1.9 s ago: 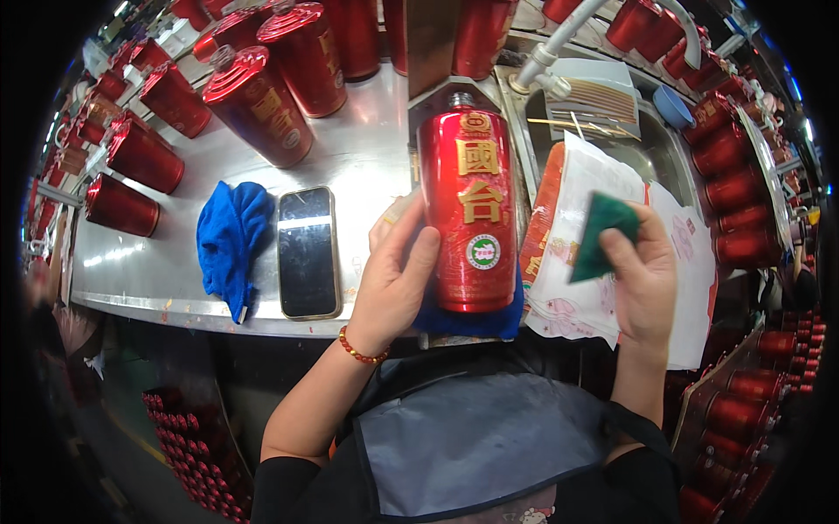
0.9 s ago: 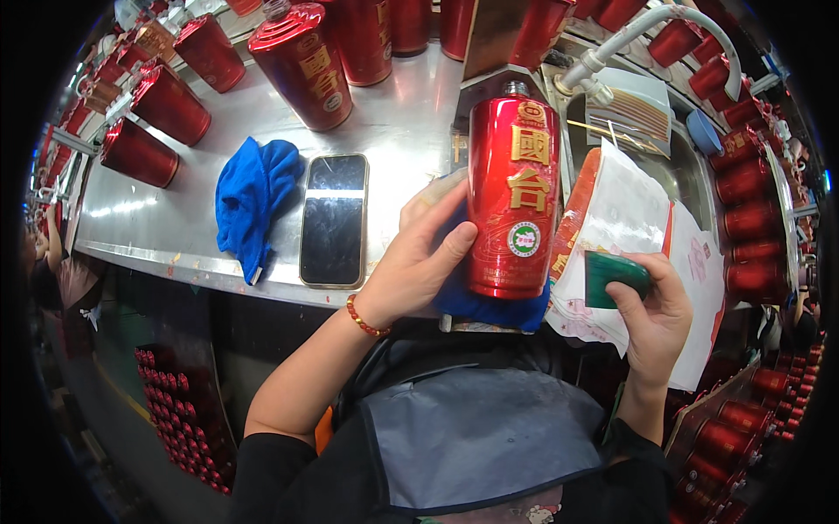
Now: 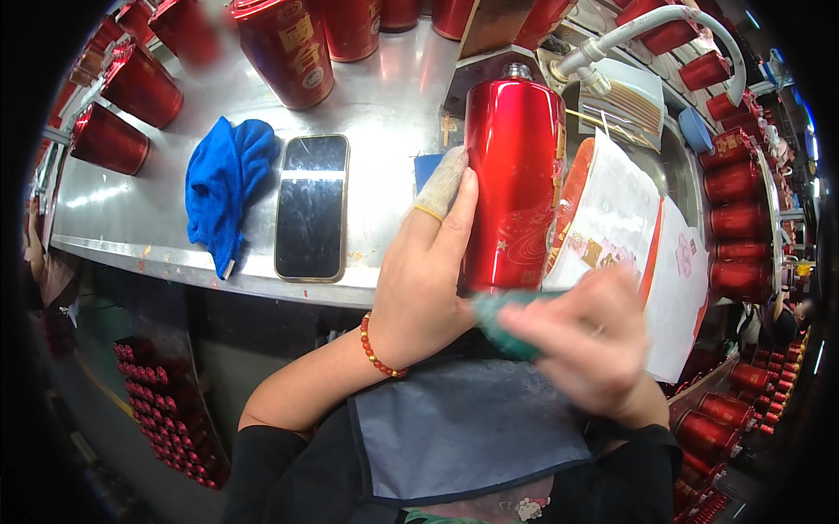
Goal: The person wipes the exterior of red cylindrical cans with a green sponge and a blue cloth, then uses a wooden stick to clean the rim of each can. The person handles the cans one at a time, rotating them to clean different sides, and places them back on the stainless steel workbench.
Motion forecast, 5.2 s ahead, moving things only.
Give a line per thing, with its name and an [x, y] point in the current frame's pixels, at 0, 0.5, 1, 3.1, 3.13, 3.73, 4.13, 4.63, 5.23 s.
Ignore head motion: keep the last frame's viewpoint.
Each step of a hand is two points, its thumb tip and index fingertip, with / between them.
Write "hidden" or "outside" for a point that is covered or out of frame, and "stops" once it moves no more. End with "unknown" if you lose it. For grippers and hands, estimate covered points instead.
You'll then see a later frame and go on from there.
green scraper pad: [511, 322] [552, 241] [579, 223] [577, 110] [537, 154] [529, 346] [624, 299] [629, 255] [573, 155]
crumpled blue cloth: [227, 183] [227, 183] [227, 183] [227, 183] [227, 183] [373, 151] [477, 178] [458, 275] [269, 176]
left hand: [502, 277]/[474, 163] [492, 277]/[467, 166] [481, 289]/[451, 173] [326, 189]/[310, 131] [294, 184]/[277, 134] [358, 184]/[385, 132] [516, 302]/[560, 272] [454, 274]/[482, 257] [520, 323]/[461, 157]
right hand: [548, 316]/[529, 286] [547, 299]/[530, 264] [563, 265]/[554, 232] [563, 132]/[555, 113] [558, 159]/[550, 142] [541, 360]/[535, 347] [604, 304]/[623, 289] [610, 265]/[631, 243] [582, 189]/[574, 151]

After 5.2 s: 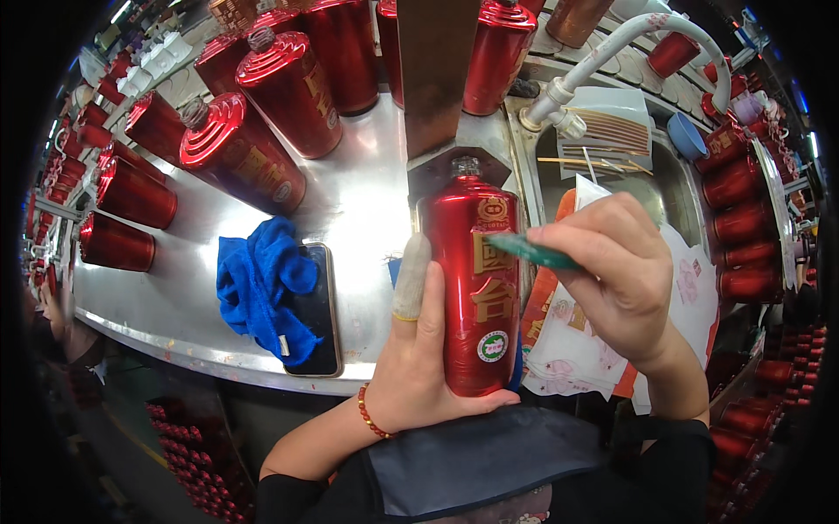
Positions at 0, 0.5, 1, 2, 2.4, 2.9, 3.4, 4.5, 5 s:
red bottle with gold lettering: [475, 282] [474, 284] [472, 283] [471, 287] [468, 284] [465, 281] [478, 289] [496, 266] [481, 293]
green scraper pad: [535, 252] [533, 213] [530, 155] [541, 334] [551, 319] [561, 298] [590, 269] [535, 360] [590, 306]
left hand: [506, 399]/[430, 261] [509, 393]/[428, 259] [509, 390]/[428, 257] [493, 377]/[419, 249] [488, 378]/[407, 242] [482, 378]/[403, 242] [484, 360]/[428, 253] [525, 340]/[445, 243] [487, 373]/[424, 263]
right hand: [550, 281]/[531, 254] [544, 224]/[531, 199] [531, 181]/[520, 150] [534, 342]/[542, 319] [537, 322]/[544, 302] [551, 294]/[554, 276] [576, 279]/[579, 260] [549, 334]/[537, 315] [577, 321]/[587, 300]

